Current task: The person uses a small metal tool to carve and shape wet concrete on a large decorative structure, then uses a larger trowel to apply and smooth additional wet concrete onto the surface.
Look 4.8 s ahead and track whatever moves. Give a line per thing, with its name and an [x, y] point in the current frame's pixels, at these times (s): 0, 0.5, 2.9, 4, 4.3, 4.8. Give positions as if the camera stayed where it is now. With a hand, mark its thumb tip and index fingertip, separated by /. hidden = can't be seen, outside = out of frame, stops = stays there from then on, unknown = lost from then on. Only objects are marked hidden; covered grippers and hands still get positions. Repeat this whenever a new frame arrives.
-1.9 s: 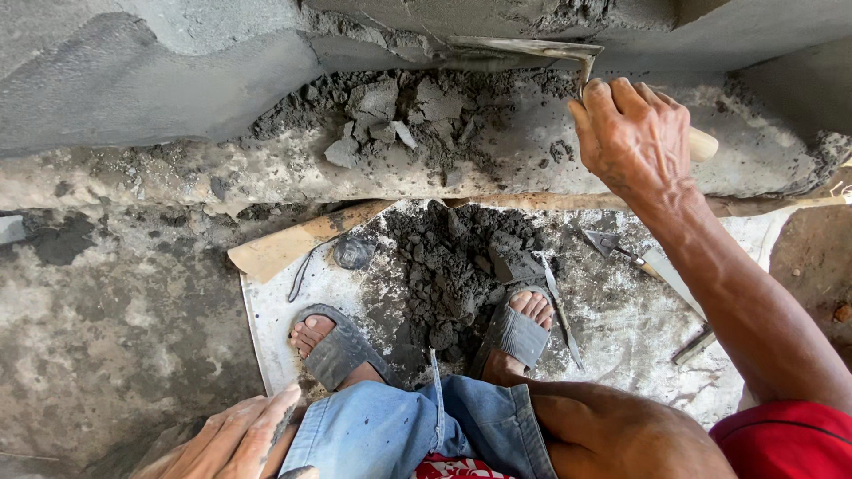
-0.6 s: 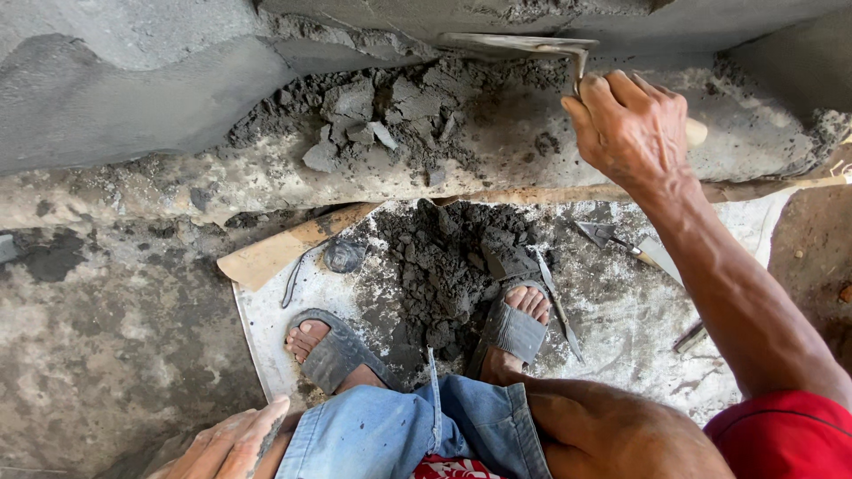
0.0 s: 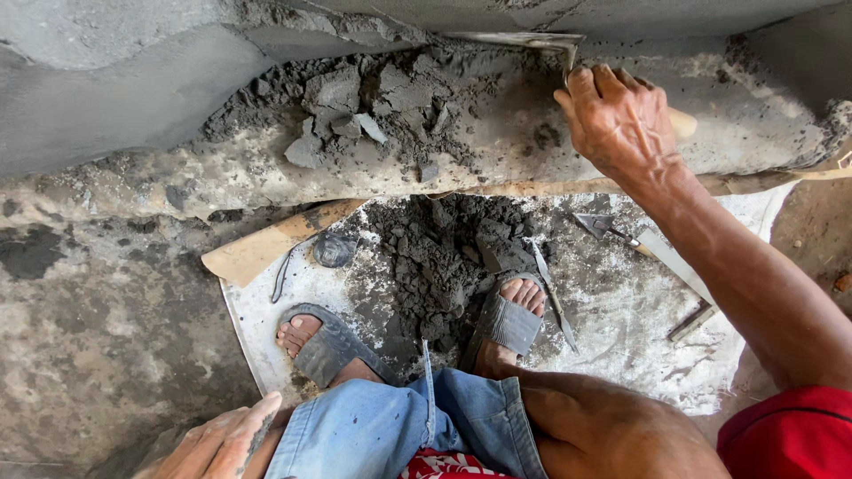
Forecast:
large metal trowel with wooden handle: [546, 43] [548, 155] outside outside outside [551, 14]
left hand: [247, 442]/[271, 397] outside/[277, 408] outside outside/[144, 416] [93, 477]/[140, 418] outside/[156, 422]
right hand: [559, 90]/[581, 79] [545, 181]/[568, 184] [632, 64]/[659, 87] [581, 55]/[621, 92] [565, 63]/[601, 93] [575, 88]/[592, 116]

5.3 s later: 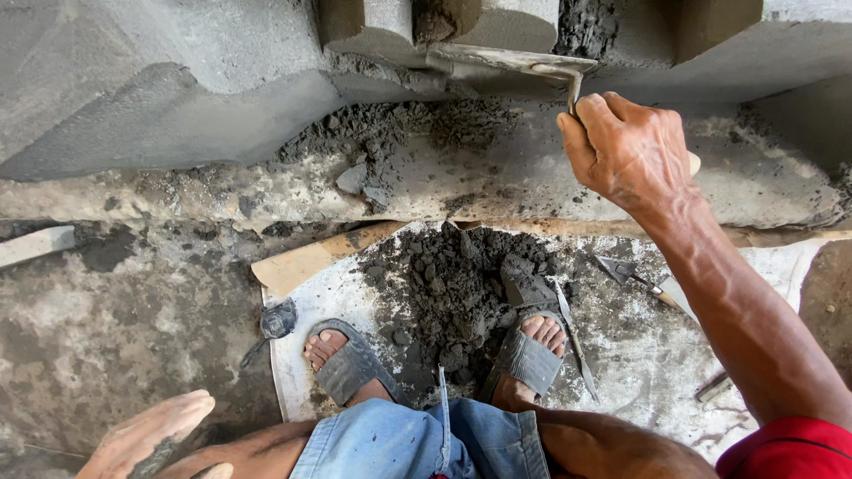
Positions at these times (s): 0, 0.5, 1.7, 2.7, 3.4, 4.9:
large metal trowel with wooden handle: [543, 65] [557, 59] [493, 29] [504, 55] [461, 39] [460, 34]
left hand: [160, 458]/[207, 407] [227, 463]/[210, 402] [193, 468]/[229, 428] outside/[233, 420] [191, 465]/[233, 433] outside/[194, 448]
right hand: [566, 109]/[592, 134] [580, 117]/[598, 148] [522, 93]/[550, 122] [529, 103]/[561, 125] [490, 92]/[520, 117] [488, 94]/[525, 121]

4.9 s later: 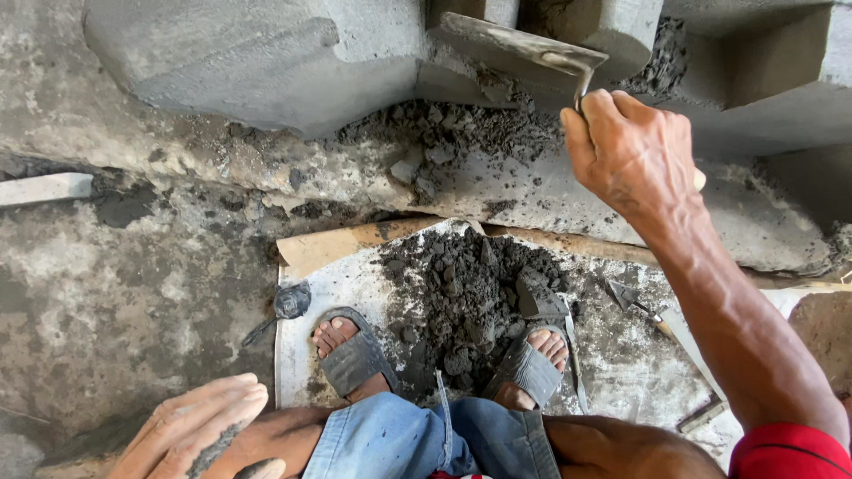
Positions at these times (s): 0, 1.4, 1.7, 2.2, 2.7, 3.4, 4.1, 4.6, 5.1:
large metal trowel with wooden handle: [552, 56] [583, 94] [571, 82] [594, 103] [579, 86] [579, 95] [579, 97] [592, 109] [608, 111]
left hand: [273, 469]/[265, 393] [217, 440]/[255, 408] [218, 423]/[252, 404] [222, 442]/[254, 402] [209, 425]/[247, 404] [205, 434]/[242, 410] [203, 429]/[239, 402] [210, 438]/[242, 421] [187, 418]/[220, 397]
right hand: [566, 112]/[595, 140] [601, 139]/[631, 161] [581, 125]/[614, 141] [602, 143]/[636, 156] [592, 127]/[621, 151] [584, 137]/[618, 140] [587, 138]/[620, 141] [616, 148]/[650, 172] [622, 148]/[648, 162]

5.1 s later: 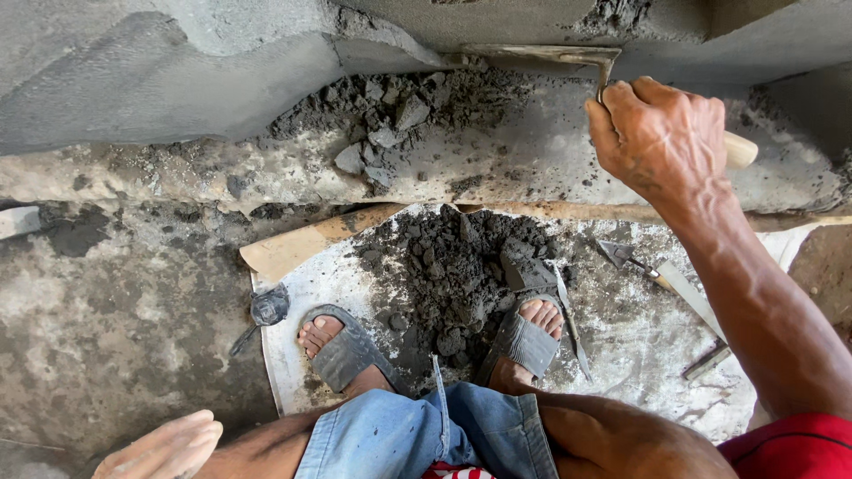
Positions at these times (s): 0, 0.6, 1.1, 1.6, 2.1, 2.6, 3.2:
large metal trowel with wooden handle: [572, 55] [558, 122] [450, 95] [537, 156] [503, 132] [493, 192] [504, 309]
left hand: [168, 453]/[203, 424] [197, 447]/[223, 417] [210, 435]/[243, 388] [216, 421]/[243, 386] [261, 477]/[261, 410] outside/[259, 420] unknown
right hand: [591, 100]/[624, 112] [583, 153]/[594, 140] [485, 138]/[502, 136] [566, 197]/[561, 183] [524, 185]/[544, 193] [507, 237]/[526, 236] [613, 289]/[617, 294]

